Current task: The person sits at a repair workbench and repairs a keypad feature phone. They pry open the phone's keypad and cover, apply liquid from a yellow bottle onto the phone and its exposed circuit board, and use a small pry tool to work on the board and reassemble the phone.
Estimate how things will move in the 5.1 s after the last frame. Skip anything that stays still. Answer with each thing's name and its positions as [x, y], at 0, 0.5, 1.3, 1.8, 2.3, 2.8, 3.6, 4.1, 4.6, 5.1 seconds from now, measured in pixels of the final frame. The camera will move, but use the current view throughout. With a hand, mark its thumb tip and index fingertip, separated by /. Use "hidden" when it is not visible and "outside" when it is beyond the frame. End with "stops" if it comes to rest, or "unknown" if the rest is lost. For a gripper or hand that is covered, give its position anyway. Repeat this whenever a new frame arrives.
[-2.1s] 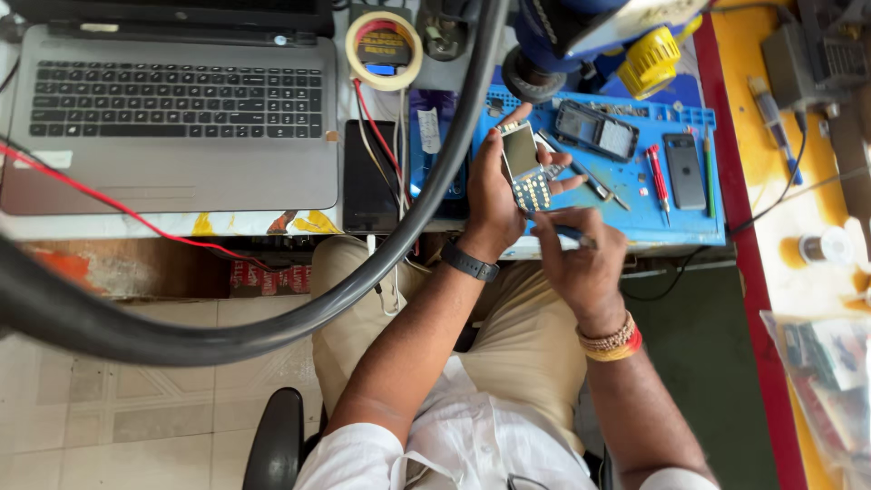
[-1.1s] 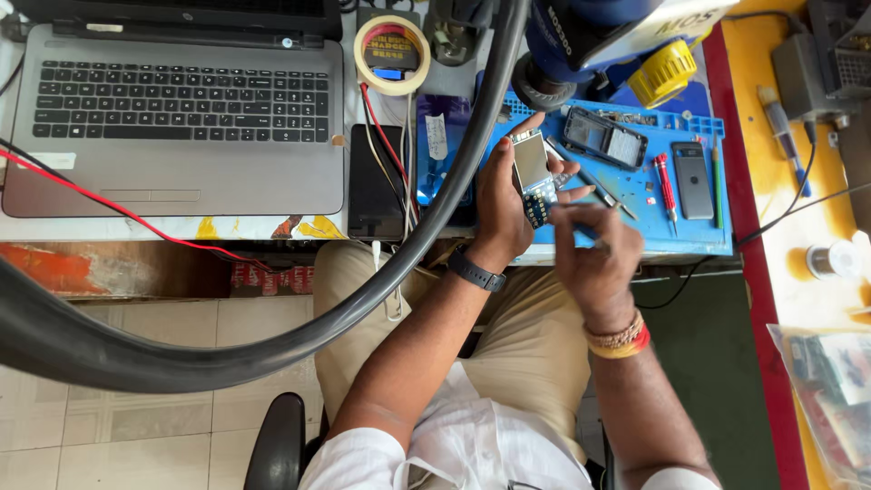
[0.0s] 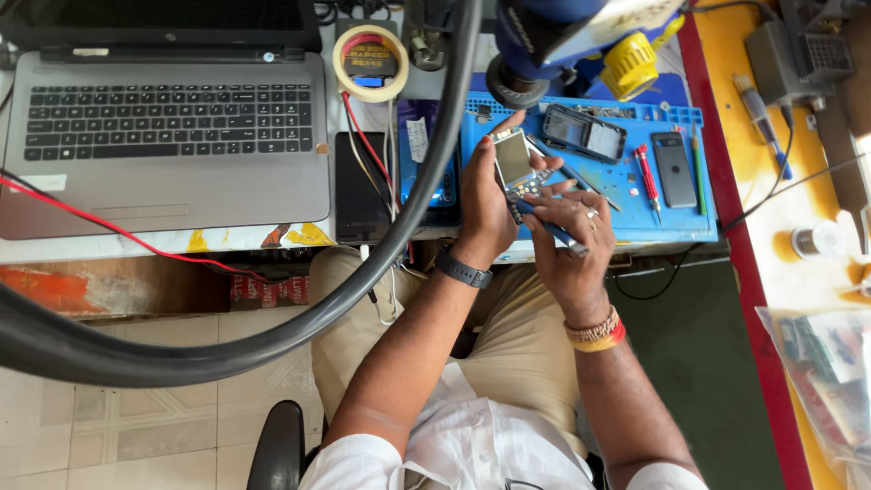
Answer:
blue-handled pry tool: [551, 227] [559, 236] [582, 211] [595, 223] [586, 220] [582, 218] [581, 233] [580, 234] [581, 226] [575, 223]
right hand: [528, 213]/[540, 214] [528, 224]/[541, 224] [543, 198]/[553, 209] [576, 206]/[584, 214] [562, 203]/[572, 213] [562, 205]/[572, 215] [562, 214]/[567, 224] [556, 209]/[564, 221] [556, 205]/[564, 215] [547, 203]/[558, 214]

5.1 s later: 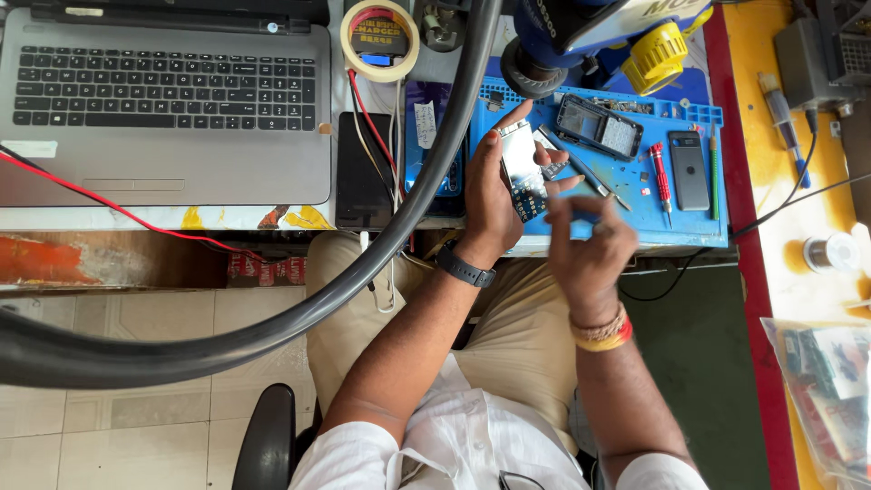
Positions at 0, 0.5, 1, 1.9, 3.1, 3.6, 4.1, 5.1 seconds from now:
phone circuit board with screen: [523, 169] [524, 168] [526, 168] [525, 170] [516, 185] [515, 228] [517, 232] [502, 234]
blue-handled pry tool: [582, 220] [583, 217] [586, 217] [576, 238] [643, 303] [615, 327] [615, 314] [587, 307]
left hand: [487, 130]/[528, 102] [489, 129]/[532, 101] [491, 127]/[534, 100] [490, 128]/[532, 101] [472, 152]/[527, 128] [469, 200]/[532, 177] [475, 200]/[534, 186] [451, 213]/[511, 188]
right hand: [555, 198]/[566, 210] [555, 191]/[566, 202] [558, 202]/[570, 204] [551, 218]/[558, 225] [645, 270]/[629, 278] [585, 290]/[584, 292] [587, 271]/[588, 281] [550, 281]/[548, 285]

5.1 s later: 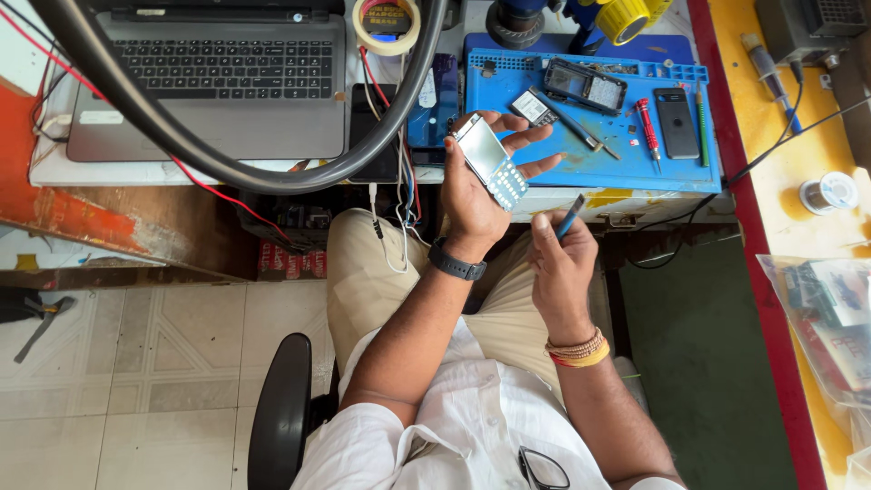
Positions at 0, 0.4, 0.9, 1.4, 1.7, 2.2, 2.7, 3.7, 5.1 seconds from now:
phone circuit board with screen: [489, 161] [509, 166] [505, 168] [489, 124] [482, 113] [487, 118] [492, 117] [496, 118] [510, 110]
blue-handled pry tool: [568, 220] [561, 218] [531, 250] [600, 212] [616, 181] [621, 114] [643, 88] [633, 113] [633, 113]
yellow squeeze bottle: [656, 10] [656, 10] [656, 10] [656, 10] [656, 10] [656, 10] [656, 10] outside [603, 187]
left hand: [441, 140]/[495, 119] [461, 140]/[522, 136] [465, 131]/[508, 113] [451, 86]/[505, 66] [444, 78]/[496, 65] [452, 86]/[502, 78] [462, 85]/[508, 79] [467, 89]/[504, 75] [457, 80]/[503, 74]
right hand: [540, 215]/[540, 222] [529, 210]/[532, 214] [530, 207]/[535, 214] [594, 197]/[572, 194] [607, 186]/[576, 186] [609, 143]/[620, 109] [637, 115]/[646, 118] outside [582, 186]/[612, 170]

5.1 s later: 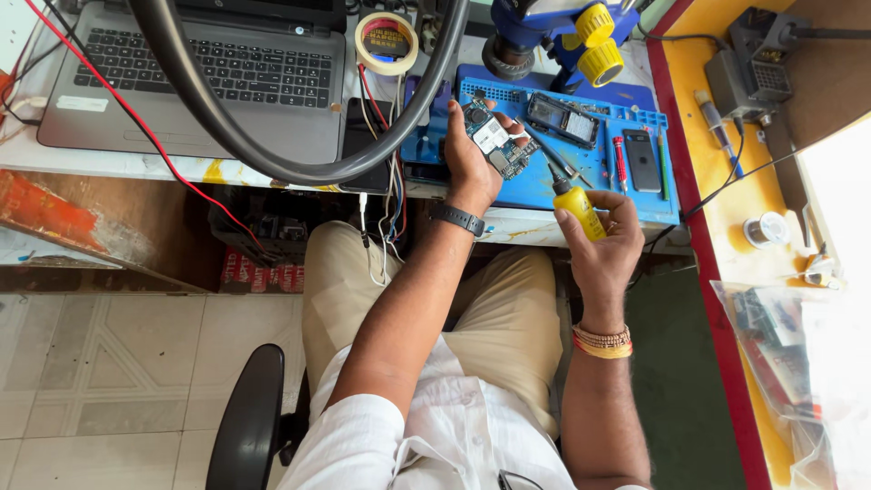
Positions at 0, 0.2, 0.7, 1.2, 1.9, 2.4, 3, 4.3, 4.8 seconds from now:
yellow squeeze bottle: [578, 211] [583, 211] [575, 194] [566, 183] [562, 178] [560, 176] [562, 170] [560, 190] [558, 191]
right hand: [560, 208]/[587, 196] [563, 206]/[589, 196] [553, 190]/[577, 179] [544, 184]/[572, 169] [538, 178]/[567, 160] [538, 180]/[564, 158] [541, 175]/[568, 153] [537, 197]/[563, 175] [537, 196]/[562, 175]

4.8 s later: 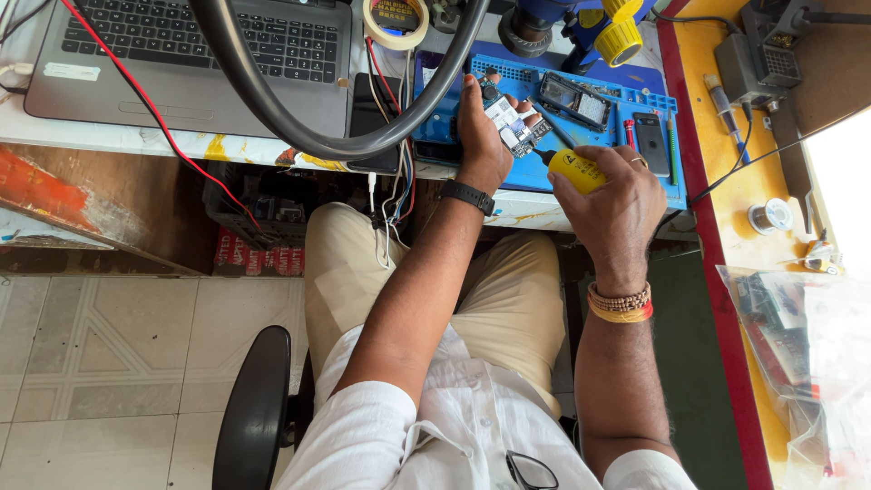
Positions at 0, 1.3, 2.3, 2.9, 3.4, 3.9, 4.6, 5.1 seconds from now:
phone circuit board with screen: [508, 117] [508, 117] [507, 122] [502, 126] [502, 121] [497, 126] stops
blue-handled pry tool: [619, 127] [619, 127] [619, 127] [619, 127] [619, 127] [619, 127] [620, 129] [669, 112]
yellow squeeze bottle: [577, 170] [572, 170] [622, 164] [664, 32] [666, 33] [652, 17] stops
left hand: [464, 80]/[496, 78] [466, 81]/[497, 79] [464, 86]/[496, 80] [464, 88]/[500, 86] [459, 82]/[509, 75] [452, 93]/[499, 91] [444, 98]/[496, 94] [446, 99]/[496, 96]
right hand: [553, 176]/[579, 155] [548, 177]/[574, 153] [623, 151]/[631, 147] [648, 30]/[687, 22] [658, 39]/[691, 26] [610, 144]/[612, 139] [615, 146]/[626, 151] [645, 136]/[654, 141]

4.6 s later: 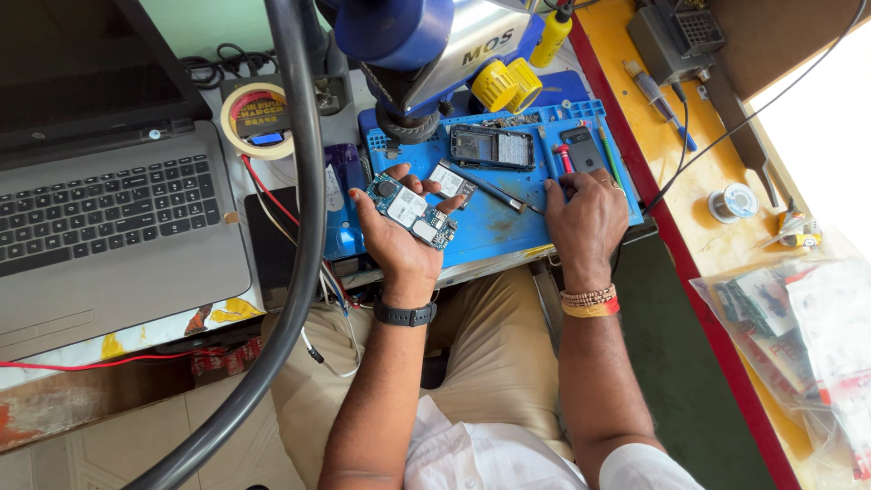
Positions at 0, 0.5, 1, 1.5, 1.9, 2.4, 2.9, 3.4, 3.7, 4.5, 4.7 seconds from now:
blue-handled pry tool: [551, 162] [598, 134] [500, 232] [489, 233] [482, 243] [478, 249] [483, 251] [490, 251] [488, 240] [482, 243] [482, 261]
left hand: [349, 195]/[405, 170] [352, 193]/[405, 174] [348, 194]/[404, 174] [355, 192]/[406, 174] [355, 191]/[406, 175] [354, 190]/[405, 176] [356, 188]/[407, 176] [355, 190]/[407, 178] [360, 197]/[418, 182] [372, 188]/[422, 183] [372, 185]/[425, 184]
right hand: [551, 183]/[564, 184] [579, 165]/[591, 169] [463, 239]/[471, 225] [455, 242]/[463, 236] [452, 247]/[457, 243] [446, 250]/[453, 242] [447, 252]/[455, 244] [453, 250]/[460, 242] [450, 244]/[456, 239] [447, 249]/[452, 243] [450, 259]/[455, 253]

